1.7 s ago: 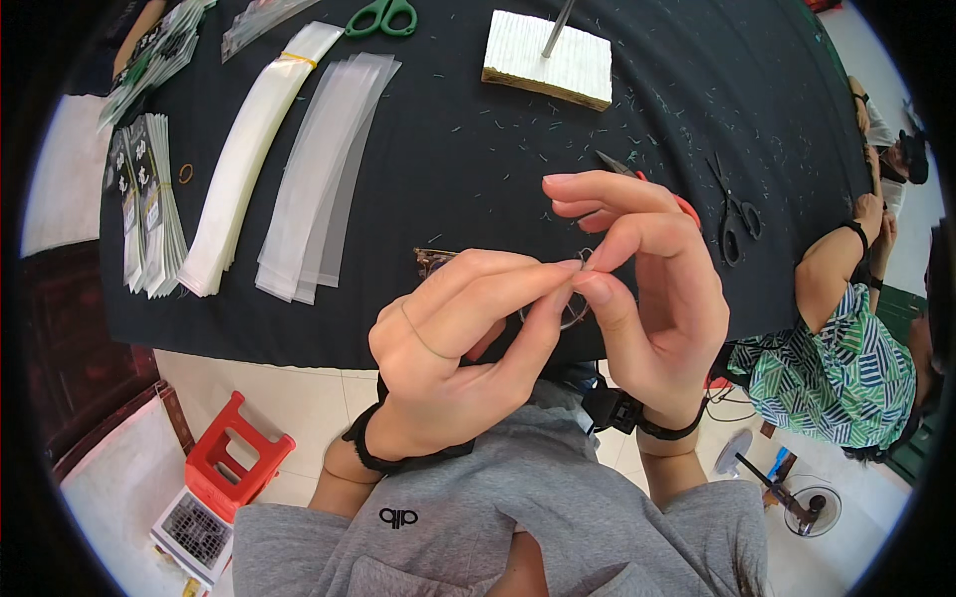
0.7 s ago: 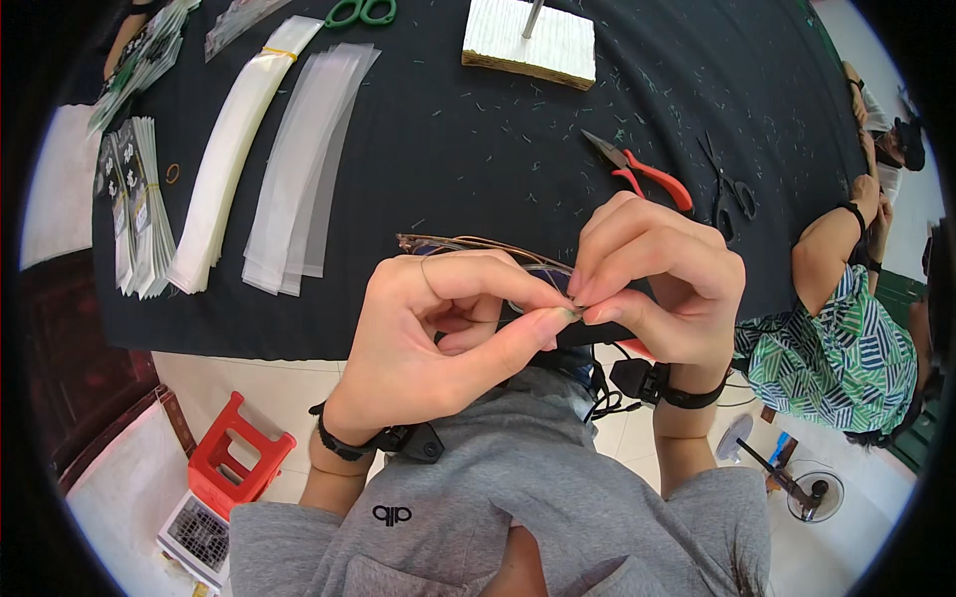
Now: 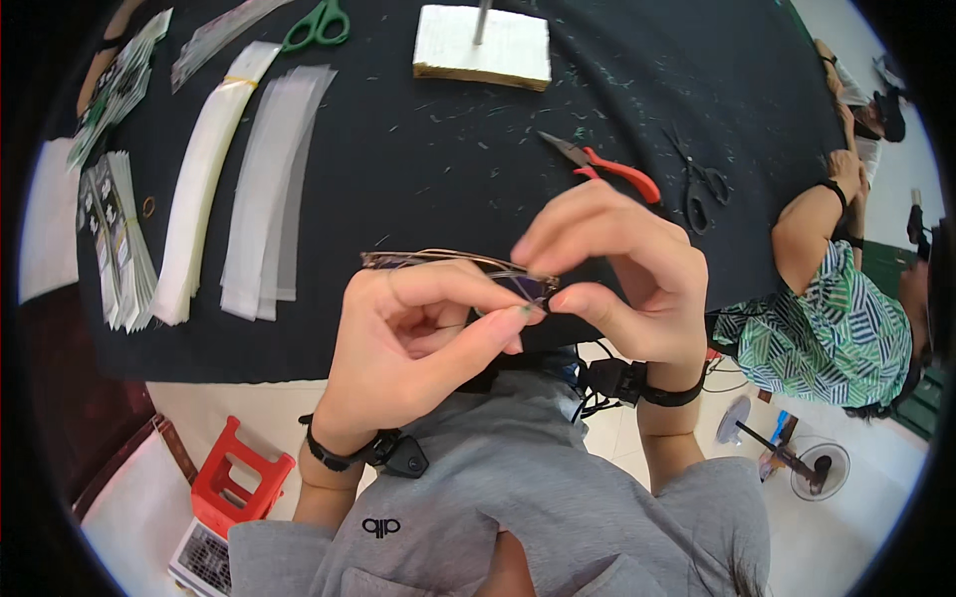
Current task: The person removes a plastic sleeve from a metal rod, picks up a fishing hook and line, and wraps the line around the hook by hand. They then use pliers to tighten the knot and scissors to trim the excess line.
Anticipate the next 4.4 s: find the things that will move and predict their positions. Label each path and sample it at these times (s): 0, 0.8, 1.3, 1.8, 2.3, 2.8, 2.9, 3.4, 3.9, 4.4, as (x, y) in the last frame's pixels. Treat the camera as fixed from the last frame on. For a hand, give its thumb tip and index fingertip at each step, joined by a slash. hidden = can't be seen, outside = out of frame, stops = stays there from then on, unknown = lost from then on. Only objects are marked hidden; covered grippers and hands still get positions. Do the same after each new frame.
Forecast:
red-handled pliers: (597, 164) (595, 169) (636, 239) (592, 251) (595, 247) (600, 175) stops
black scissors: (696, 176) (696, 176) (696, 176) (696, 176) (696, 176) (696, 176) (696, 176) (693, 173) (737, 196) (592, 236)
fishing hook with green line: (533, 306) (521, 261) (522, 227) (526, 236) (525, 230) (503, 229) (503, 229) (505, 233) (511, 226) (522, 226)
left hand: (503, 320)/(518, 306) (500, 281)/(510, 269) (494, 253)/(508, 236) (503, 257)/(514, 240) (500, 252)/(509, 239) (487, 248)/(500, 233) (488, 249)/(501, 234) stops
right hand: (542, 313)/(548, 267) (599, 208)/(625, 189) (612, 293)/(624, 276) (576, 299)/(599, 283) (585, 285)/(607, 280) (590, 197)/(614, 197) (603, 198)/(622, 191) (695, 203)/(714, 181) (697, 198)/(724, 182) (542, 295)/(612, 206)

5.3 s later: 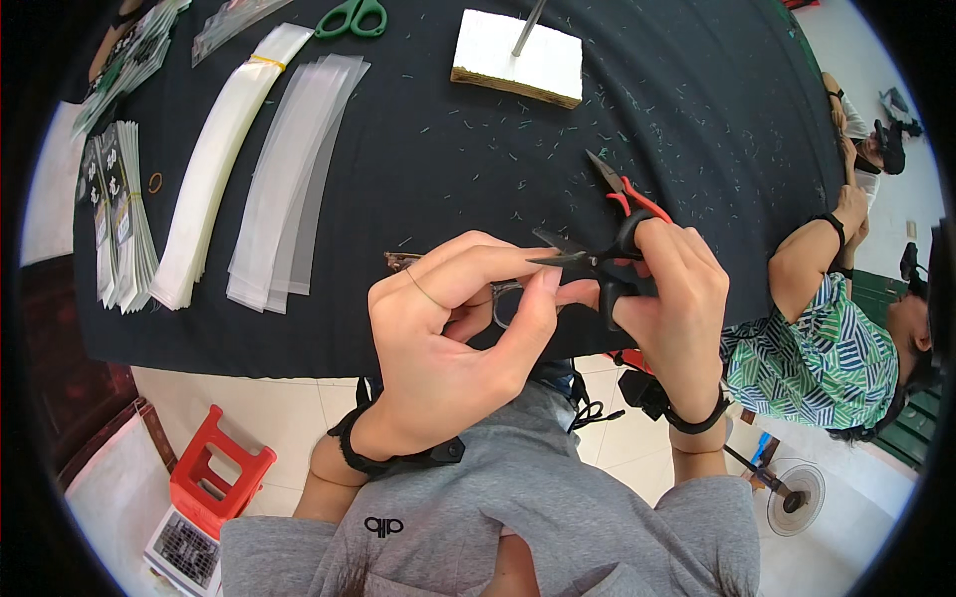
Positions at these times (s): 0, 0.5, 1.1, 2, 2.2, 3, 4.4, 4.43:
black scissors: (605, 261) (681, 229) (703, 206) stops
fishing hook with green line: (557, 257) (554, 246) (561, 256) (590, 309) (598, 317) hidden hidden hidden
left hand: (539, 279)/(545, 264) (530, 272)/(542, 255) (544, 276)/(554, 259) (568, 325)/(580, 312) (580, 333)/(591, 320) outside outside outside
right hand: (599, 286)/(638, 254) (625, 232)/(693, 255) (715, 227)/(723, 207) (599, 312)/(601, 294) (604, 321)/(608, 304) unknown

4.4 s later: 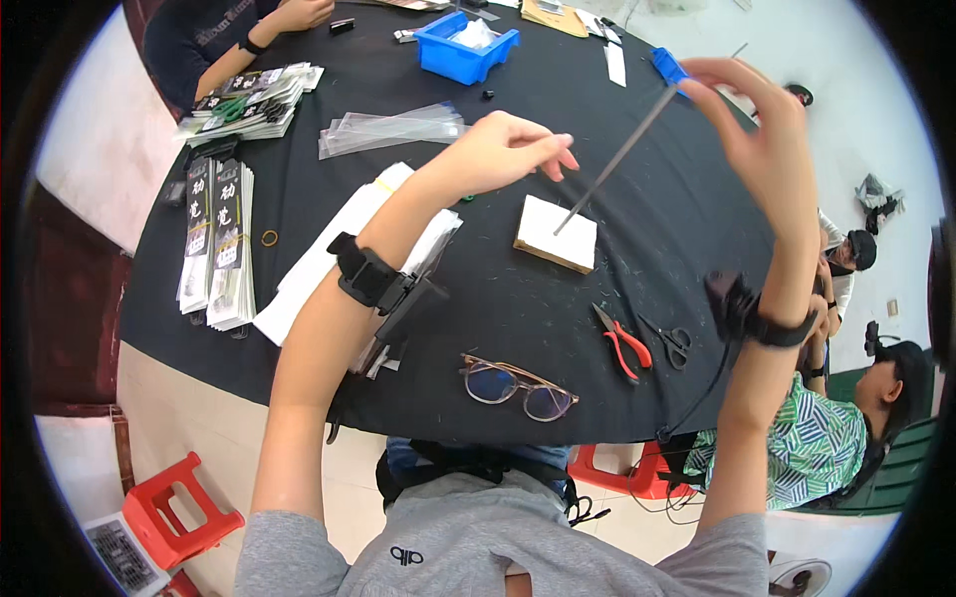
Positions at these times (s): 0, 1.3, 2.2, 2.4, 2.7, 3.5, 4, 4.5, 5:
clear plastic sleeve: hidden (488, 276) (709, 55) (691, 4) (678, 11) (683, 11) (716, 14) (681, 2) (656, 59)
right hand: (680, 87)/(685, 88) (502, 261)/(491, 214) (725, 61)/(703, 52) (713, 45)/(691, 40) (695, 49)/(674, 51) (702, 46)/(680, 49) (694, 45)/(671, 49) (697, 46)/(675, 51) (650, 102)/(638, 100)

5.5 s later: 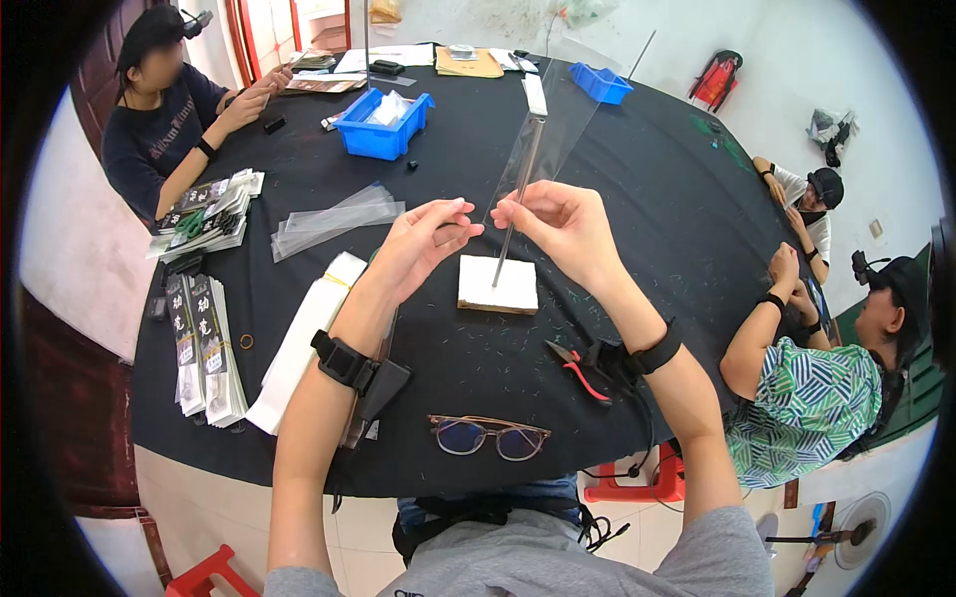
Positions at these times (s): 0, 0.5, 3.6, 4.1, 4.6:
clear plastic sleeve: (545, 119) (518, 178) hidden hidden hidden
fishing hook with green line: hidden hidden (687, 275) (684, 274) (662, 252)
left hand: (455, 204)/(468, 209) (493, 141)/(497, 130) unknown
right hand: (507, 208)/(503, 209) (491, 250)/(492, 250) (690, 284)/(690, 273) (687, 271)/(687, 270) (663, 258)/(669, 257)

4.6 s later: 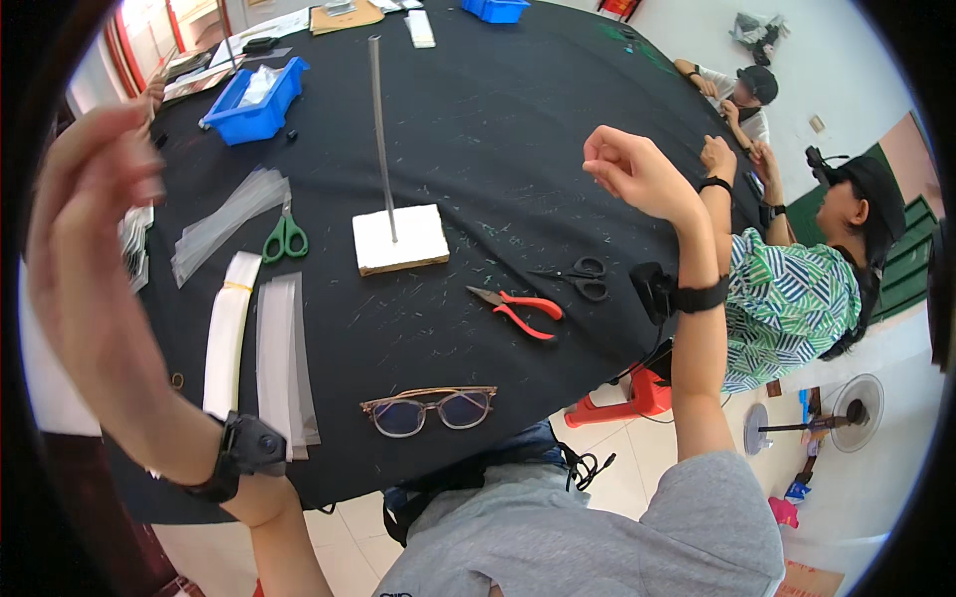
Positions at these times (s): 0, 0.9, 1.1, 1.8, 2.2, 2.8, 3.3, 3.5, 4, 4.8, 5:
fishing hook with green line: (586, 163) (472, 234) (457, 207) (468, 234) (464, 241) (495, 224) (503, 227) (505, 231) (510, 241) (504, 241) (496, 253)
left hand: (97, 188)/(124, 142) (441, 255)/(447, 260) (450, 230)/(462, 231) (460, 202)/(489, 216) (460, 205)/(476, 207) (466, 212)/(471, 201) (480, 238)/(487, 219) (480, 244)/(487, 220) (485, 241)/(491, 217) (480, 230)/(491, 203) (480, 230)/(494, 202)
right hand: (588, 168)/(594, 167) (526, 245)/(516, 228) (526, 232)/(530, 211) (478, 262)/(442, 232) (476, 273)/(456, 250) (505, 243)/(507, 217) (516, 244)/(517, 220) (514, 255)/(516, 226) (511, 253)/(513, 239) (517, 250)/(491, 243) (512, 265)/(491, 252)

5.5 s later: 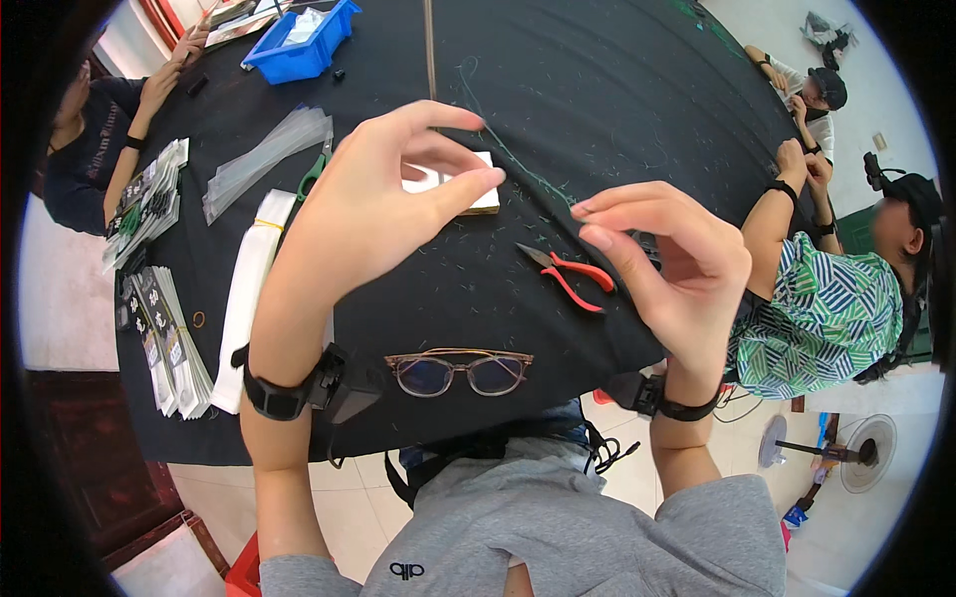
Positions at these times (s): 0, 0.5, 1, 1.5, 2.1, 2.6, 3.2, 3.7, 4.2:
fishing hook with green line: (569, 201) (589, 260) (608, 260) (676, 228) (554, 254) (593, 257) (604, 270) (613, 228) (621, 241)
left hand: (478, 177)/(476, 137) (564, 261)/(568, 242) (545, 266)/(550, 260) (419, 208)/(455, 231) (506, 120)/(601, 79) (561, 260)/(556, 255) (581, 279)/(572, 275) (581, 245)/(591, 232) (585, 256)/(596, 245)
right hand: (595, 235)/(591, 225) (616, 292)/(620, 270) (647, 296)/(646, 271) (687, 235)/(691, 228) (576, 279)/(576, 263) (604, 276)/(620, 256) (626, 297)/(631, 267) (624, 251)/(664, 223) (608, 260)/(639, 243)

